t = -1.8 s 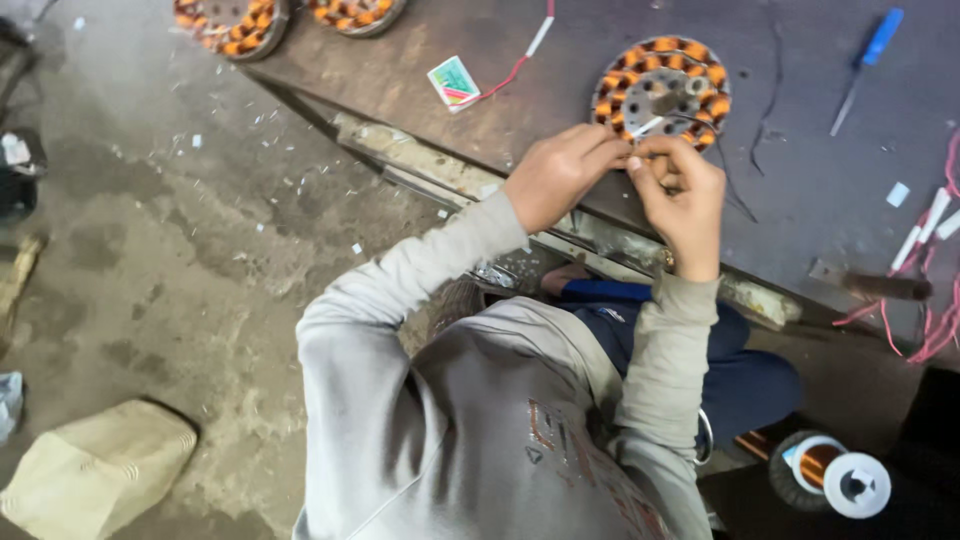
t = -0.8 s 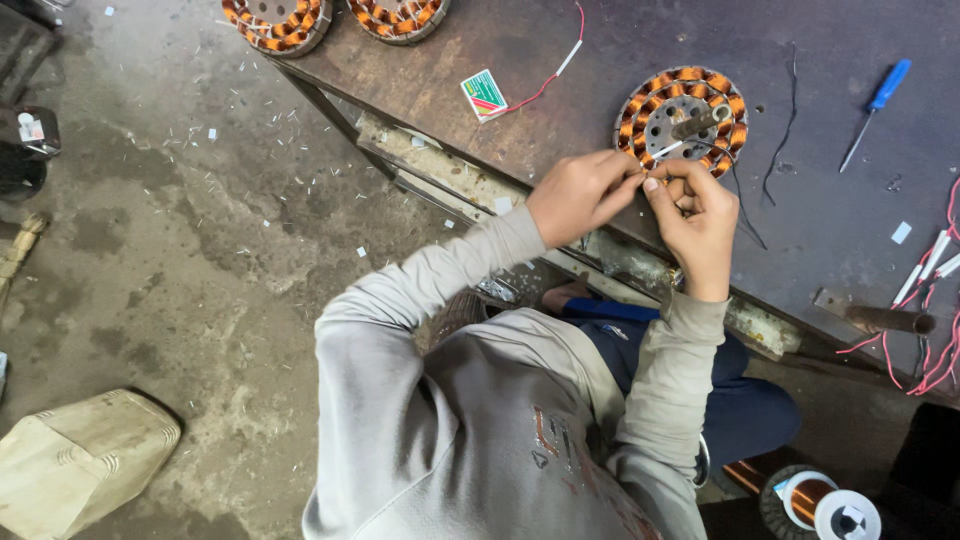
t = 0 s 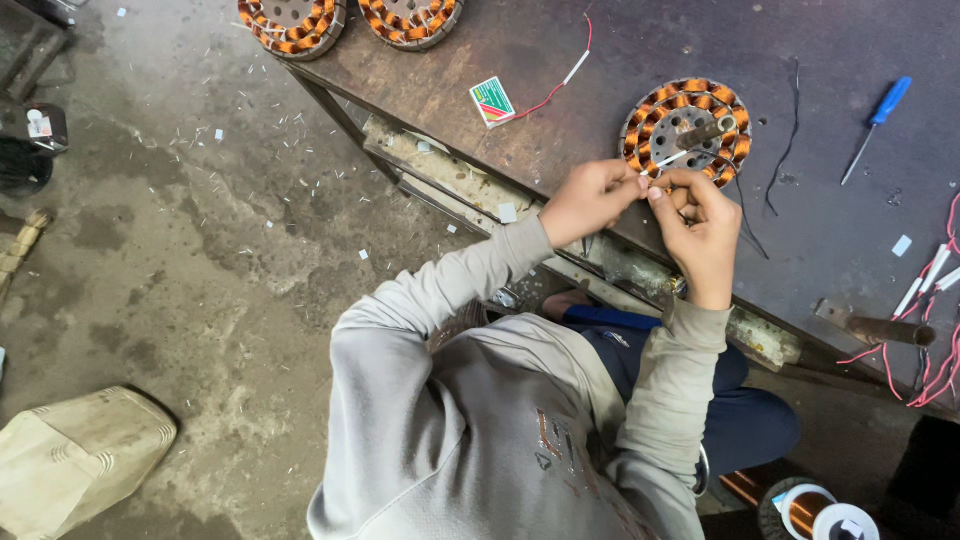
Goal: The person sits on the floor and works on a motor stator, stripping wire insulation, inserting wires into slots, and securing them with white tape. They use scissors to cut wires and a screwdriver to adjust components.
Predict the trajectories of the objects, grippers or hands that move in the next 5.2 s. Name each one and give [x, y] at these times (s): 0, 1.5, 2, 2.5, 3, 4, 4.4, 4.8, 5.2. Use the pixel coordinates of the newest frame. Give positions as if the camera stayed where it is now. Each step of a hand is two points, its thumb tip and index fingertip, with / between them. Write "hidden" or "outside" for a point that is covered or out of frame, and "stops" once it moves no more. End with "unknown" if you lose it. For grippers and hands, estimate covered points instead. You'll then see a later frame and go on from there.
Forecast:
black lead wire: [674, 192] [676, 189] [677, 190] [674, 191] [670, 192] [680, 211] stops
left hand: [646, 182]/[639, 192] [646, 177]/[638, 189] [636, 193]/[638, 180] [639, 194]/[632, 171] [647, 183]/[636, 180] [622, 192]/[644, 174] [635, 197]/[642, 193] [639, 195]/[641, 191] [636, 199]/[641, 183]

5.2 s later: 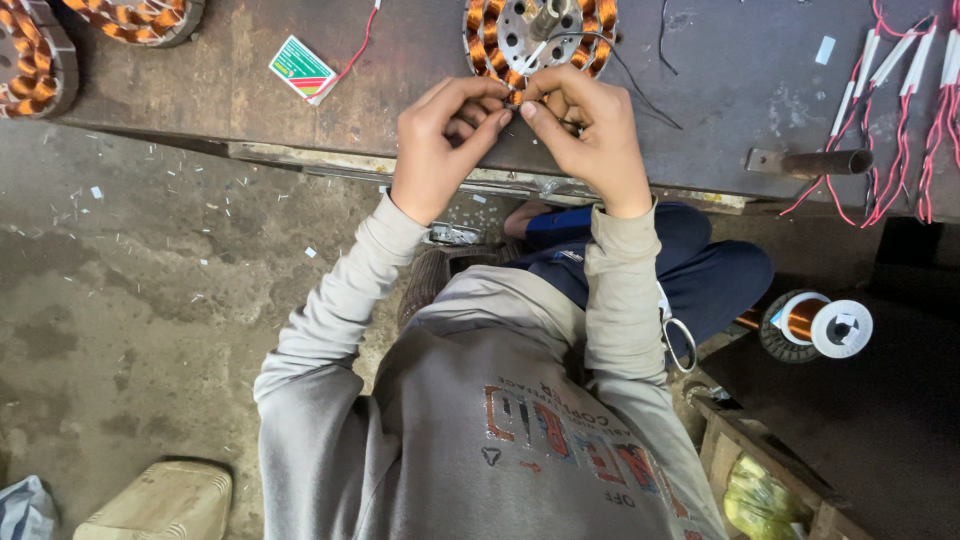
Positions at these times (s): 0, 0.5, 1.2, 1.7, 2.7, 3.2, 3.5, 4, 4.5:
left hand: [501, 115]/[498, 93] [497, 115]/[505, 117] [496, 106]/[510, 115] [503, 121]/[506, 98] [501, 116]/[496, 112] [491, 125]/[484, 104] [497, 120]/[489, 102] [496, 129]/[487, 112] [491, 130]/[494, 108]

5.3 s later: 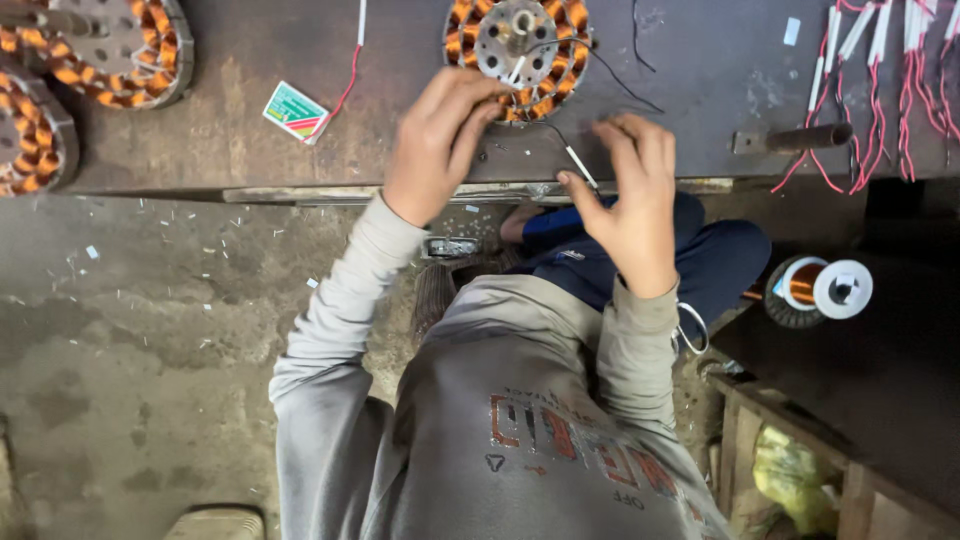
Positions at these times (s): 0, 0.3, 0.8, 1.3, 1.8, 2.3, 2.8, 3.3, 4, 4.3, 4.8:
black lead wire: [561, 138] [585, 137] [596, 136] [579, 134] [569, 132] [560, 137] [561, 135] [573, 140] [580, 162] [551, 174] [544, 171]
white insulating sleeve: [582, 166] [603, 157] [626, 154] [599, 145] [599, 145] [553, 132] [550, 125] [555, 123] [540, 109] stops
left hand: [493, 112]/[496, 91] [520, 126]/[530, 103] [527, 128]/[535, 111] [532, 124]/[536, 111] [532, 126]/[533, 113] [532, 129]/[535, 111] [525, 119]/[531, 102] [514, 114]/[533, 91] [517, 114]/[546, 95] [513, 116]/[532, 93] [516, 116]/[537, 91]
right hand: [568, 171]/[596, 124] [597, 161]/[607, 155] [620, 156]/[628, 148] [596, 152]/[602, 142] [600, 150]/[606, 139] [564, 132]/[572, 136] [563, 138]/[577, 136] [556, 139]/[574, 130] [613, 188]/[622, 180] [574, 157]/[576, 144] [557, 142]/[570, 137]

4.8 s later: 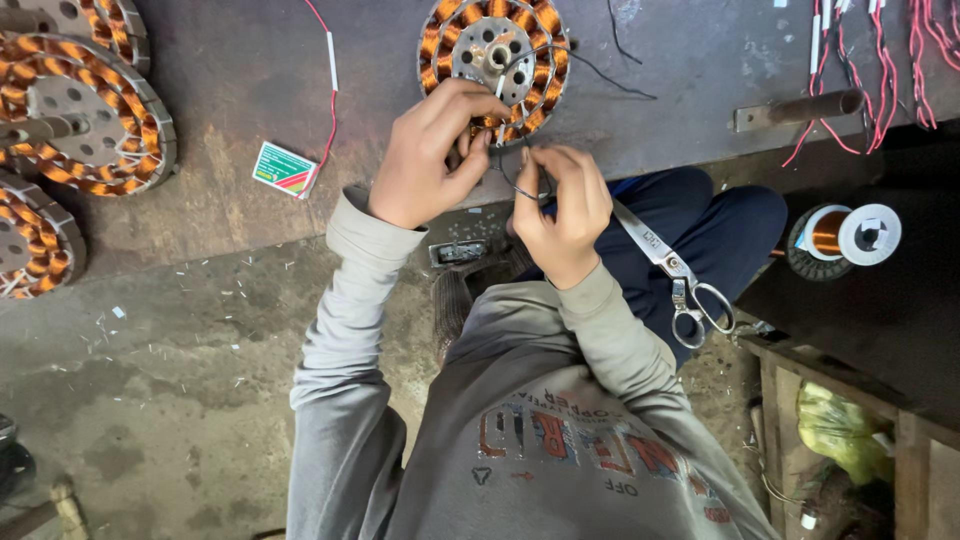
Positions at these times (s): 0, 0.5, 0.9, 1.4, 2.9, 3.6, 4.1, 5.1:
black lead wire: [519, 191] [515, 191] [519, 180] [526, 168] [524, 163] [520, 162] [524, 150] [513, 153]
left hand: [482, 138]/[498, 111] [486, 140]/[501, 112] [485, 140]/[501, 113] [485, 140]/[503, 111] [490, 147]/[505, 112] [488, 148]/[501, 111] [487, 145]/[502, 95] [487, 120]/[483, 100]
right hand: [529, 157]/[540, 153] [520, 158]/[527, 151] [511, 166]/[521, 148] [520, 154]/[534, 156] [518, 154]/[527, 155] [517, 156]/[519, 141] [533, 142]/[549, 140] [514, 161]/[515, 137]

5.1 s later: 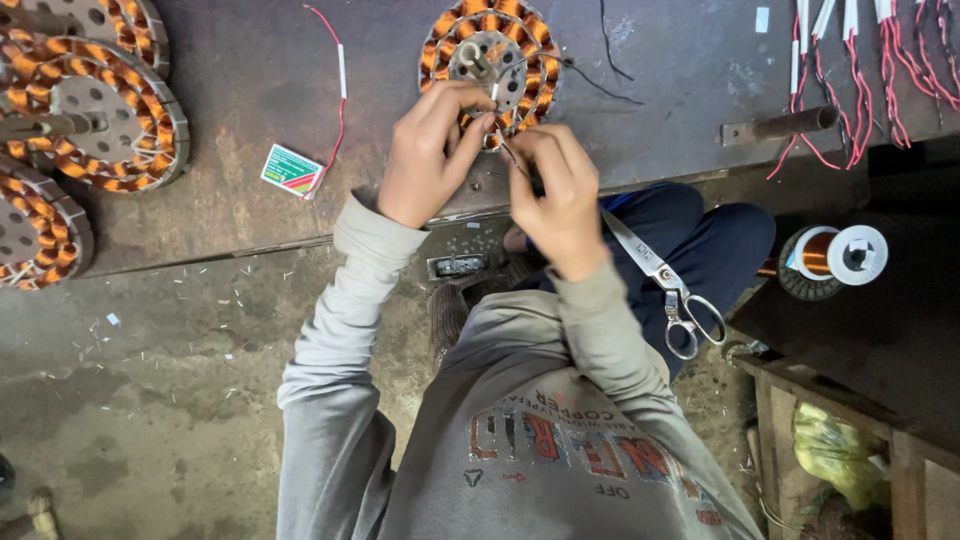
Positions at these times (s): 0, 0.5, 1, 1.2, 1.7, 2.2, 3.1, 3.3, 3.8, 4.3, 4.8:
copper-wound motor stator: [489, 69] [494, 68] [490, 70] [485, 78] [492, 92] [491, 101] [506, 100] [510, 103] [512, 91] stops
black lead wire: [510, 153] [513, 142] [498, 121] [503, 121] [514, 125] [522, 106] [530, 107] [539, 111] [539, 106] [538, 110] [550, 102]
white insulating sleeve: hidden [498, 137] [498, 137] [491, 154] [487, 178] [489, 145] [498, 136] [486, 132] [480, 117] [481, 122] [495, 119]
left hand: [486, 122]/[482, 103] [457, 98]/[455, 83] [488, 124]/[475, 99] [484, 147]/[480, 128] [486, 191]/[477, 157] [467, 168]/[455, 150] [467, 148]/[460, 136] [460, 132]/[454, 122] [450, 117]/[441, 111] [451, 120]/[445, 117] [461, 140]/[465, 127]
right hand: [511, 161]/[512, 137] [506, 104]/[514, 73] [507, 113]/[516, 98] [514, 98]/[532, 88] [535, 81]/[553, 97] [565, 55]/[552, 76] [568, 66]/[556, 82] [568, 85]/[560, 95] [567, 85]/[560, 99] [568, 82]/[564, 99] [574, 76]/[570, 88]

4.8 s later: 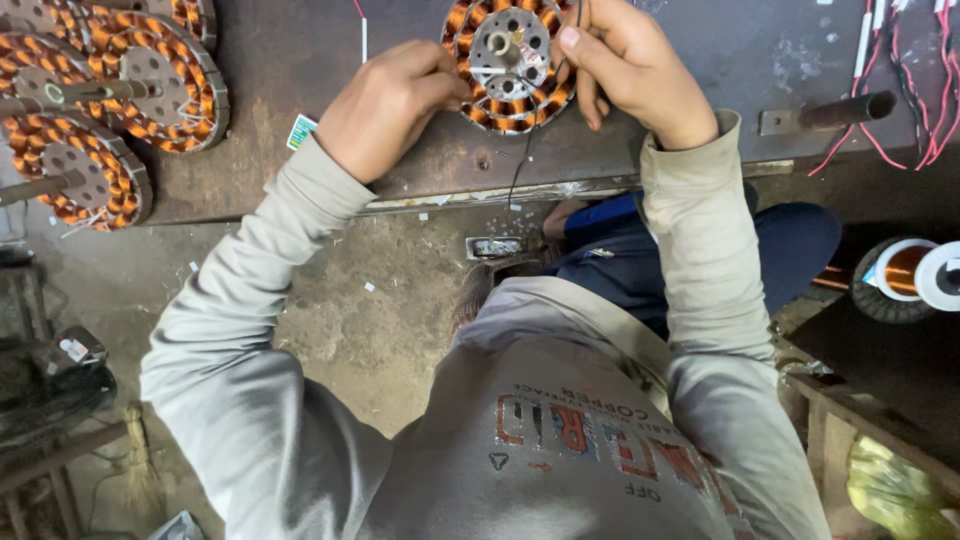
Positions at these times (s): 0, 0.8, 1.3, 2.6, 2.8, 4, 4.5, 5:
copper-wound motor stator: [510, 60] [500, 54] [477, 24] [493, 40] [494, 33] [480, 40] stops
black lead wire: [546, 67] [528, 55] outside [558, 11] outside outside outside outside
white insulating sleeve: [480, 84] [473, 85] hidden [497, 71] [497, 71] [485, 63] [489, 65] [483, 70]
left hand: [451, 108]/[455, 94] [452, 91]/[450, 82] [463, 51]/[446, 38] [457, 73]/[441, 46] [464, 81]/[444, 53] [469, 130]/[459, 97] [470, 111]/[468, 99] [326, 7]/[297, 15]
right hand: [572, 37]/[571, 53] [575, 8]/[582, 8] [493, 39]/outside [538, 22]/outside [534, 11]/outside [526, 16]/outside [526, 24]/outside [516, 26]/outside

